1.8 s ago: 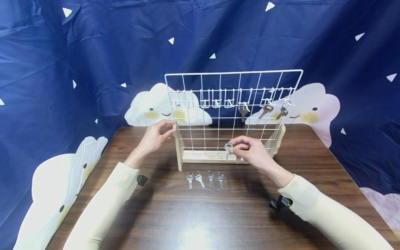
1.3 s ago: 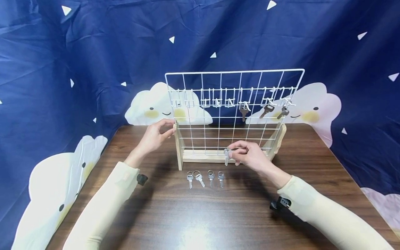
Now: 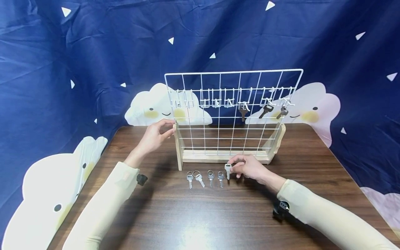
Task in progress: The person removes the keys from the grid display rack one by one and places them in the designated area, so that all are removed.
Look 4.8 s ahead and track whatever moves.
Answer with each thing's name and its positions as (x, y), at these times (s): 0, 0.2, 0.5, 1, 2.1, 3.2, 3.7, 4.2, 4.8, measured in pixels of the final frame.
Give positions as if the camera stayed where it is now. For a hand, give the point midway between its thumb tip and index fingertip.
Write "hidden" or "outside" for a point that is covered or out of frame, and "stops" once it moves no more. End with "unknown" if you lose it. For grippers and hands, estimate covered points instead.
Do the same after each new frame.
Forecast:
right hand: (234, 167) (234, 170) (235, 173) (237, 174) (240, 167) (244, 149) (248, 140) (250, 133) (251, 121)

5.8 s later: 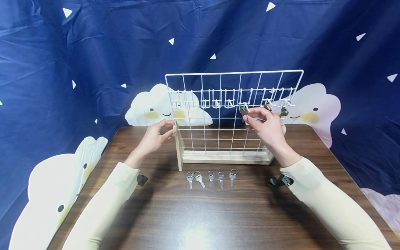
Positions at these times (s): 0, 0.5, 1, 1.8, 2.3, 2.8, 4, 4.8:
silver key with ring: (244, 112) (243, 113) (244, 116) (250, 120) (252, 123) (253, 127) (246, 147) (245, 158)
right hand: (249, 115) (249, 114) (250, 116) (255, 119) (258, 122) (259, 127) (252, 143) (251, 153)

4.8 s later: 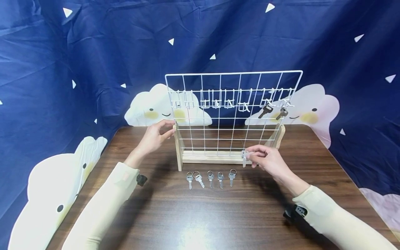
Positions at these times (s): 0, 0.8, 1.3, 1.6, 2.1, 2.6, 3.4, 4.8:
silver key with ring: (244, 158) (243, 165) (243, 172) (243, 174) stops
right hand: (250, 153) (250, 162) (249, 169) (249, 172) (250, 175) (251, 174) (254, 161) (265, 139)

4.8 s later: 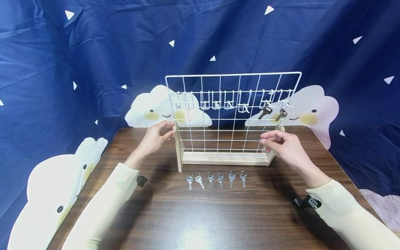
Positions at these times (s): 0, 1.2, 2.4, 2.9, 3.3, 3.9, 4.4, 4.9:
silver key with ring: (266, 112) (266, 112) (268, 115) (270, 117) (272, 118) (267, 129) (261, 139) (258, 146)
right hand: (265, 139) (273, 118) (274, 115) (278, 118) (279, 118) (274, 127) (267, 136) (265, 143)

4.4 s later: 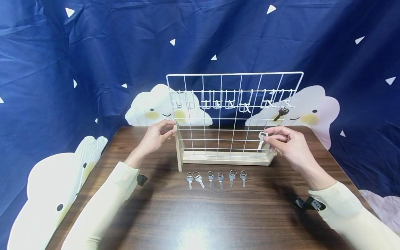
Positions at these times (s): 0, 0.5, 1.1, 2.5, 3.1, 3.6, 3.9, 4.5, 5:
silver key with ring: (262, 139) (259, 146) (256, 154) (252, 173) (252, 177) stops
right hand: (268, 136) (265, 143) (263, 150) (258, 171) (258, 175) (259, 175) (260, 174) (263, 162) (266, 155)

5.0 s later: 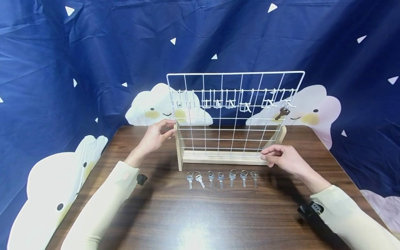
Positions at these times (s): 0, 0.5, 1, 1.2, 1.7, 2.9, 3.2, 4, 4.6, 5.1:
silver key with ring: (283, 112) (283, 112) (283, 112) (283, 112) (283, 112) (283, 114) (285, 116) (292, 119) (290, 125) (285, 134)
right hand: (266, 155) (272, 146) (280, 135) (285, 130) (291, 121) (290, 114) (292, 115) (299, 118) (298, 124) (292, 132)

